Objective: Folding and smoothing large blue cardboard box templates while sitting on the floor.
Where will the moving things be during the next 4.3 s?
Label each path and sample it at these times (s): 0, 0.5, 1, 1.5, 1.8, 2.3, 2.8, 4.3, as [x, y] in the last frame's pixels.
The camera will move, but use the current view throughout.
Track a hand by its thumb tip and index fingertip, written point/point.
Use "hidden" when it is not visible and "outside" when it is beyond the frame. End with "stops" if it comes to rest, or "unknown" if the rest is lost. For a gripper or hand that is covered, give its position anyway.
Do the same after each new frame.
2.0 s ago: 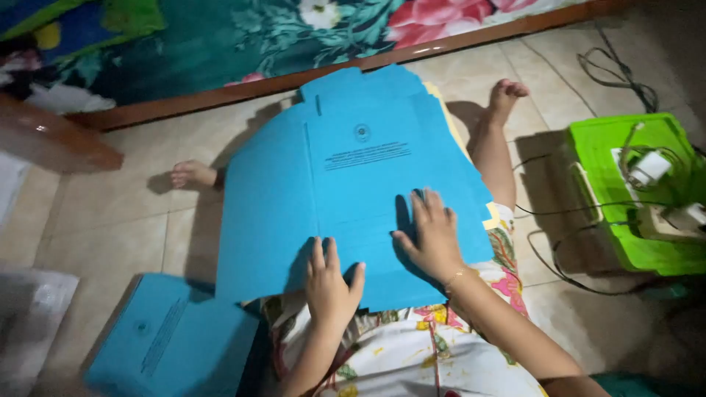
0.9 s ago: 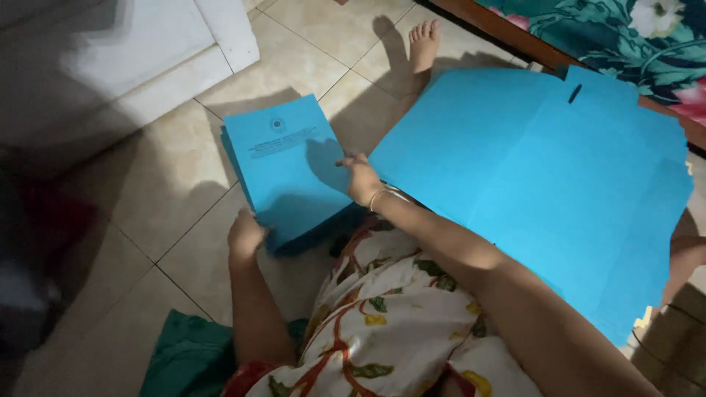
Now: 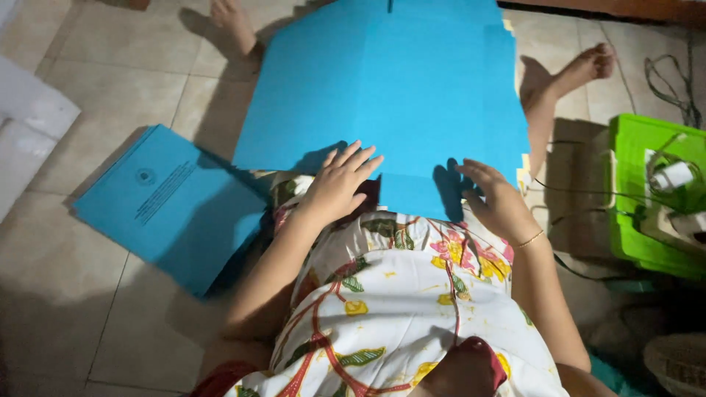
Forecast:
blue cardboard folder template: [386, 99] [398, 101] [403, 102] [400, 105] [396, 102] [389, 111] [379, 112] [365, 112]
left hand: [361, 200]/[381, 159] [369, 191]/[385, 168] [377, 176]/[381, 160] [406, 162]/[432, 132] [440, 164]/[440, 127] [446, 168]/[444, 127] [445, 165]/[442, 127] [223, 110]/[216, 107]
right hand: [467, 197]/[459, 169] [465, 205]/[457, 180] [510, 194]/[511, 170] [493, 166]/[506, 149] [500, 168]/[513, 148] [461, 68]/[467, 90] [442, 32]/[451, 17] [435, 51]/[446, 50]

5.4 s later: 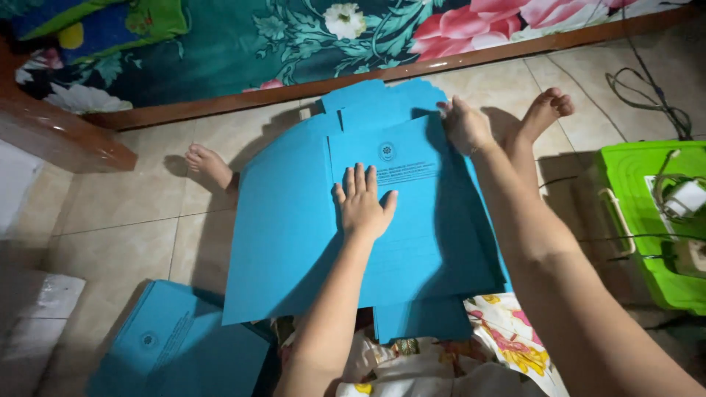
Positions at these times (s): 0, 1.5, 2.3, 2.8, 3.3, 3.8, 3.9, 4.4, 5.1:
blue cardboard folder template: [410, 212] [404, 215] [403, 214] [401, 222] stops
left hand: [394, 193]/[371, 170] [393, 188]/[368, 164] [398, 293]/[381, 255] [384, 159]/[355, 138] [388, 160]/[359, 140] [387, 165]/[357, 143] [386, 166]/[356, 145] [412, 288]/[394, 245] [406, 270]/[378, 236]
right hand: [508, 84]/[557, 101] [398, 142]/[420, 121] [403, 144]/[425, 121] [404, 144]/[424, 123] [444, 290]/[446, 247] [405, 147]/[425, 124] [405, 148]/[424, 125] [405, 148]/[423, 126] [401, 150]/[418, 129]

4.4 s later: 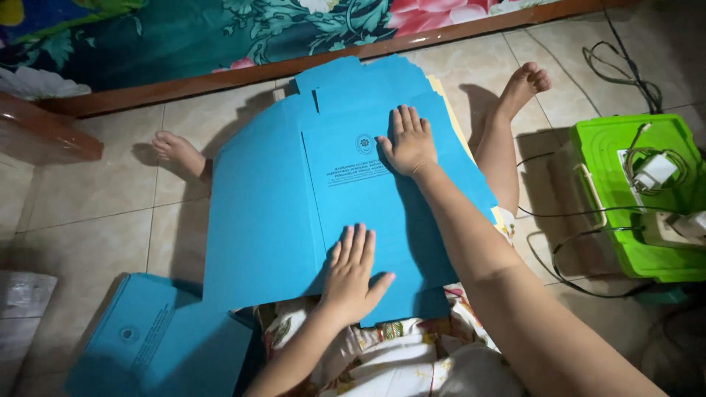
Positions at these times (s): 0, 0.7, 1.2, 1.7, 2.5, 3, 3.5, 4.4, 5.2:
left hand: [391, 275]/[372, 233] [385, 257]/[356, 225] [381, 242]/[355, 210] [381, 239]/[355, 208] [382, 257]/[355, 224] [345, 152]/[311, 136] [345, 151]/[323, 132] [378, 245]/[353, 216] [383, 245]/[361, 213]
right hand: [379, 135]/[397, 111] [376, 137]/[392, 114] [411, 246]/[421, 209] [426, 244]/[435, 206] [383, 141]/[400, 116] [380, 140]/[395, 114] [386, 140]/[398, 116] [407, 252]/[421, 215] [387, 141]/[407, 117]

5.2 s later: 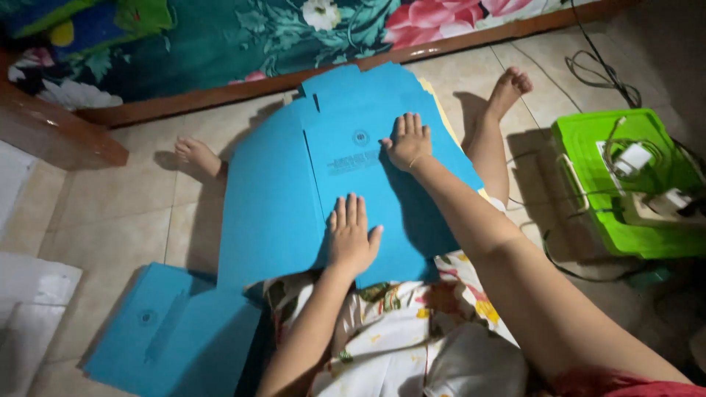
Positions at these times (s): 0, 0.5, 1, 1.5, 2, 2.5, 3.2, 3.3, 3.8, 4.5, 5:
blue cardboard folder template: [377, 198] [381, 205] [376, 205] [379, 205] [384, 195] [274, 239] [185, 368] [184, 365] [182, 347] stops
left hand: [379, 229]/[359, 201] [354, 153]/[325, 134] [345, 152]/[319, 139] [369, 208]/[345, 184] [344, 282]/[329, 266] [262, 341]/[245, 322] outside outside [341, 307]/[320, 256] [364, 289]/[373, 258] [376, 286]/[372, 259]
right hand: [384, 138]/[402, 117] [367, 134]/[383, 114] [365, 133]/[389, 112] [380, 221]/[377, 192] [470, 244]/[471, 231] [367, 255]/[359, 235] [269, 353]/[267, 338] [265, 359]/[259, 341] [404, 248]/[393, 222] [469, 264]/[459, 251] [497, 230]/[500, 205]

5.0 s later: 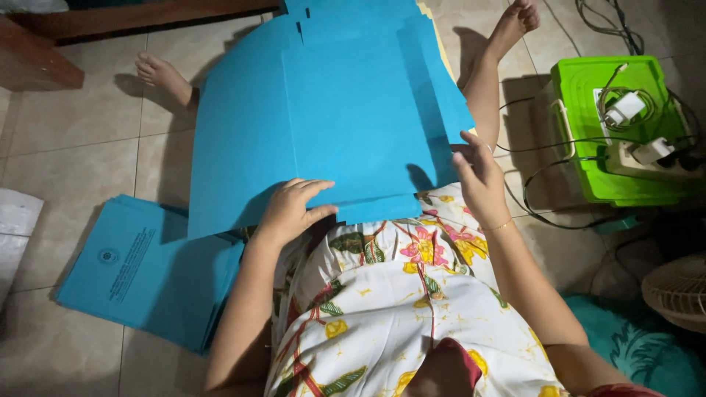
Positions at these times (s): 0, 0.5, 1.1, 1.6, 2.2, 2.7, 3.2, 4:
blue cardboard folder template: [331, 127] [317, 131] [313, 143] [310, 146] [297, 129] [297, 145] [342, 120] [355, 139]
left hand: [336, 209]/[333, 184] [334, 190]/[324, 158] [335, 195]/[326, 163] [232, 223]/[191, 235] [231, 199]/[225, 162] [257, 198]/[258, 196] [328, 187]/[311, 155] [337, 101]/[308, 80]
right hand: [456, 156]/[462, 132] [368, 66]/[366, 57] [352, 31]/[357, 37] [349, 69]/[357, 55] [345, 75]/[353, 51] [346, 73]/[354, 49] [345, 75]/[354, 50] [361, 61]/[370, 33]

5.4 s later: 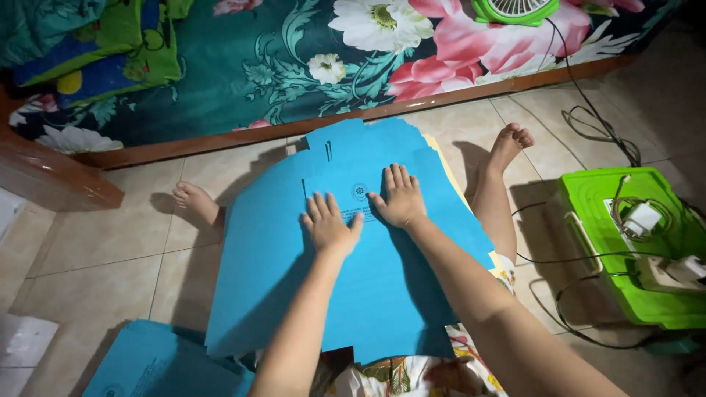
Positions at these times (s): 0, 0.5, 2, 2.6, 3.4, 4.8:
blue cardboard folder template: [377, 256] [377, 253] [379, 247] [376, 242] [371, 238] [373, 252]
left hand: [360, 214]/[328, 195] [368, 268]/[342, 240] [375, 271]/[341, 244] [370, 274]/[340, 248] [366, 268]/[336, 242] [371, 324]/[345, 287]
right hand: [369, 192]/[389, 170] [372, 192]/[390, 170] [400, 309]/[409, 267] [369, 189]/[384, 166] [367, 184]/[382, 159] [372, 253]/[383, 222]

